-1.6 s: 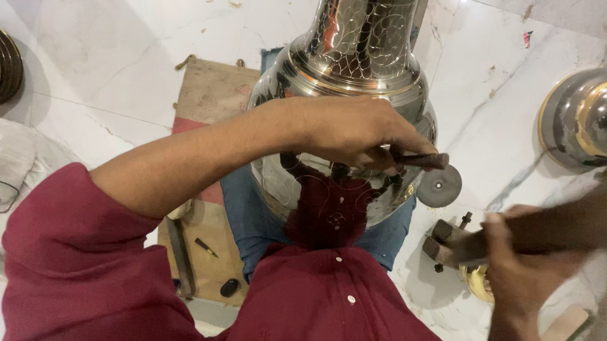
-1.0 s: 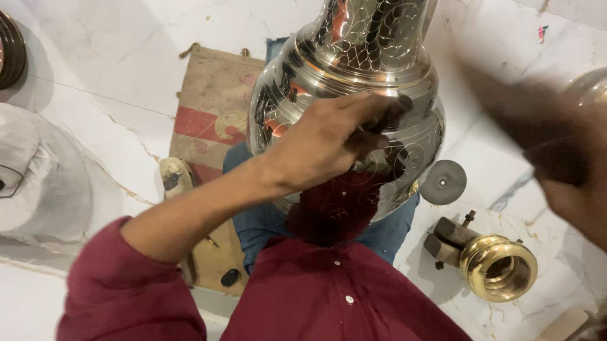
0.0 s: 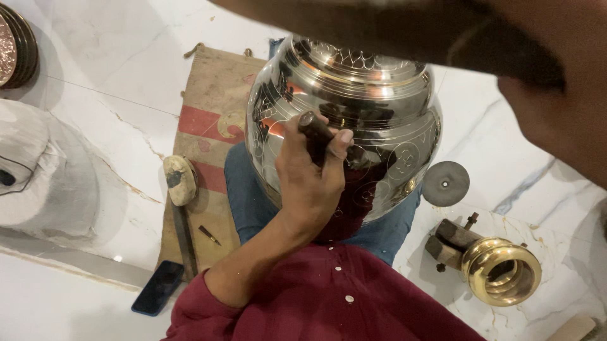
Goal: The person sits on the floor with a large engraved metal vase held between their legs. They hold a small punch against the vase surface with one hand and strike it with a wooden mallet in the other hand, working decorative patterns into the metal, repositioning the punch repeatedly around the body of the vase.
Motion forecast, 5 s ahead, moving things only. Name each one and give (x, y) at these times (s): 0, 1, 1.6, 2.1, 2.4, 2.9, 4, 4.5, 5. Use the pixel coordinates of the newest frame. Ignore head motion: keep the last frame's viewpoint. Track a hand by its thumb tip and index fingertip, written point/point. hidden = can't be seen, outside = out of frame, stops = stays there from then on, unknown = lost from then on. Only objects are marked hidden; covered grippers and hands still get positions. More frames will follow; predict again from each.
small metal punch: (318, 133) (398, 127) (405, 137) (406, 140) (404, 150) (330, 141) (330, 134) (387, 148) (422, 192)
wooden mallet stick: (427, 33) (491, 126) (486, 184) (550, 232) (514, 203) (479, 144) (424, 115) (540, 162) (522, 255)
left hand: (346, 133)/(324, 120) (388, 151)/(408, 116) (396, 149)/(426, 125) (389, 161)/(424, 130) (383, 168)/(420, 137) (352, 155)/(341, 137) (352, 147)/(339, 131) (378, 167)/(396, 136) (396, 194)/(434, 191)
right hand: (471, 66)/(445, 18) (502, 160)/(525, 140) (477, 220)/(522, 196) (512, 213)/(535, 205) (507, 219)/(536, 195) (446, 166)/(446, 139) (470, 164)/(458, 127) (494, 181)/(506, 156) (456, 238)/(503, 236)

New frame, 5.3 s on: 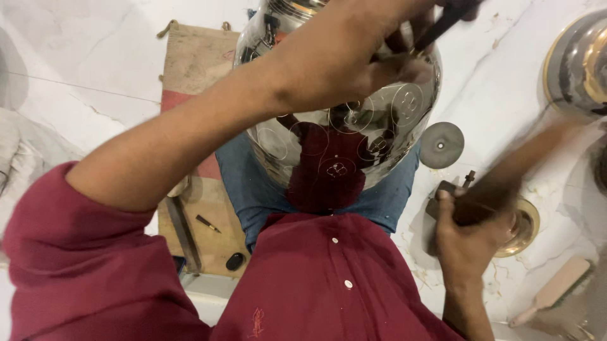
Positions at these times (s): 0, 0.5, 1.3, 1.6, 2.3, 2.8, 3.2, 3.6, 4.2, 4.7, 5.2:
small metal punch: (440, 26) (428, 101) (352, 75) (318, 102) (305, 92) (306, 96) (339, 67) (393, 82) (411, 128) (414, 90) outside
wooden mallet stick: (498, 185) (540, 191) (552, 3) (368, 36) (410, 26) (328, 32) outside (477, 72) (477, 182) (456, 147) (444, 136)
left hand: (415, 73)/(456, 34) (395, 118)/(451, 87) (369, 96)/(358, 59) (347, 102)/(327, 99) (339, 90)/(312, 71) (334, 93)/(315, 79) (357, 87)/(350, 57) (378, 104)/(402, 62) (381, 133)/(413, 129) (394, 108)/(440, 85) outside
right hand: (447, 191)/(495, 182) (496, 167)/(548, 154) (452, 93)/(483, 30) (415, 111)/(439, 64) (456, 109)/(472, 61) (447, 57)/outside (499, 50)/outside (492, 121)/(513, 55) (433, 183)/(459, 182) (430, 183)/(482, 150) (429, 166)/(467, 135)

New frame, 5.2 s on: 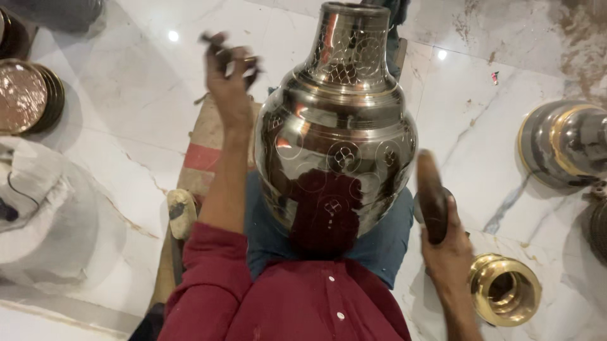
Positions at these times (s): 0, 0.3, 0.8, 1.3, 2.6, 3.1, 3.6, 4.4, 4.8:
large engraved metal vase: (337, 137) (337, 138) (335, 136) (332, 153) stops
small metal punch: (226, 52) (220, 69) (212, 97) (203, 124) (329, 146) (314, 157) (373, 125) (387, 165) (367, 143)
wooden mallet stick: (432, 199) (409, 220) (400, 204) (421, 203) (437, 156) (397, 170) (451, 207) (467, 216) (515, 162)
left hand: (238, 46)/(228, 32) (273, 129)/(272, 128) (274, 136)/(272, 127) (226, 121)/(210, 109) (348, 156)/(344, 139) (333, 156)/(323, 141) (369, 147)/(393, 129) (365, 174)/(399, 158) (358, 160)/(379, 132)
right hand: (422, 227)/(453, 199) (386, 223)/(406, 202) (381, 201)/(386, 182) (393, 219)/(428, 196) (474, 194)/(438, 156) (458, 198)/(407, 148) (424, 228)/(476, 208) (435, 222)/(483, 204) (472, 197)/(488, 181)

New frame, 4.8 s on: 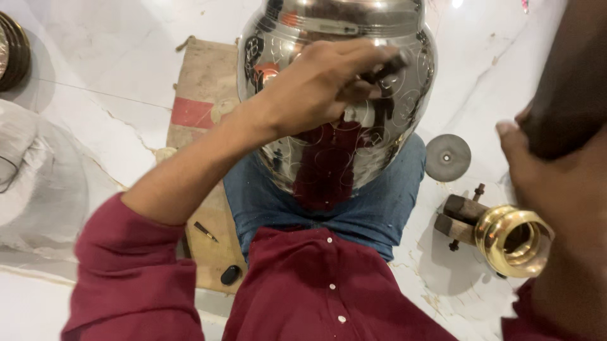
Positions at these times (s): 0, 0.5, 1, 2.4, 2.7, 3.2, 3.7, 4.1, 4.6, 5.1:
small metal punch: (385, 68) (318, 84) (309, 82) (392, 77) (401, 76) (398, 66) (412, 71) (358, 60) (336, 84) (318, 105)
wooden mallet stick: (569, 90) (411, 44) (438, 52) (549, 110) (475, 100) (461, 116) (524, 131) (471, 60) (315, 138) (405, 85)
left hand: (373, 92)/(401, 51) (345, 87)/(330, 76) (335, 83)/(314, 73) (375, 93)/(405, 59) (382, 90)/(411, 60) (388, 82)/(422, 38) (393, 92)/(426, 57) (374, 75)/(372, 41) (341, 119)/(322, 104) (341, 109)/(320, 90)
right hand: (508, 137)/(531, 116) (457, 59)/(381, 19) (509, 97)/(429, 35) (490, 144)/(532, 104) (466, 146)/(505, 121) (455, 163)/(478, 107) (491, 140)/(530, 98) (510, 103)/(512, 38) (419, 142)/(352, 111) (467, 119)/(425, 76)

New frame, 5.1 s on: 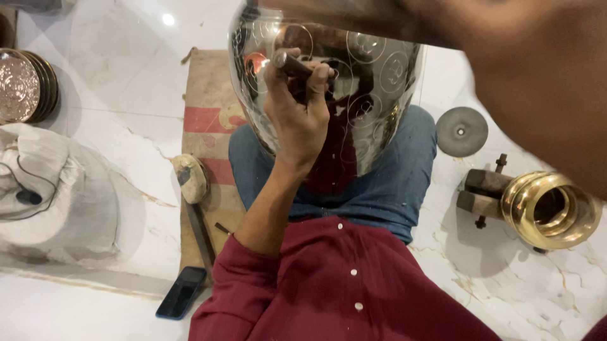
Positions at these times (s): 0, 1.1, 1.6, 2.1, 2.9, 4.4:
small metal punch: (297, 68) (410, 89) (383, 29) (400, 66) (335, 53) (311, 74)
wooden mallet stick: (389, 17) (503, 130) (466, 143) (519, 145) (550, 24) (406, 16)
left hand: (324, 69)/(297, 50) (385, 97)/(423, 75) (374, 53)/(383, 43) (377, 85)/(415, 48) (355, 74)/(341, 44) (335, 61)/(318, 60)
right hand: (473, 47)/outside (465, 154)/(517, 136) (423, 172)/(478, 138) (470, 143)/(568, 107) (510, 67)/(511, 35) (454, 17)/outside

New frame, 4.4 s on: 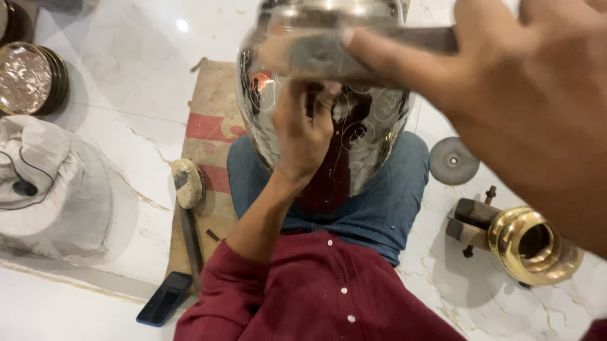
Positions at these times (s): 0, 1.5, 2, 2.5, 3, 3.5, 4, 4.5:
small metal punch: (313, 93) hidden hidden hidden (192, 93) (367, 87) (369, 93) (308, 125)
wooden mallet stick: (389, 57) (449, 170) (411, 182) (406, 173) (444, 173) (485, 168) (498, 133) (434, 125)
right hand: (427, 61)/(372, 25) (420, 186)/(466, 162) (390, 170)/(404, 156) (394, 159)/(395, 146) (402, 181)/(422, 169) (427, 191)/(501, 161) (475, 154)/(536, 109) (402, 122)/(321, 82)

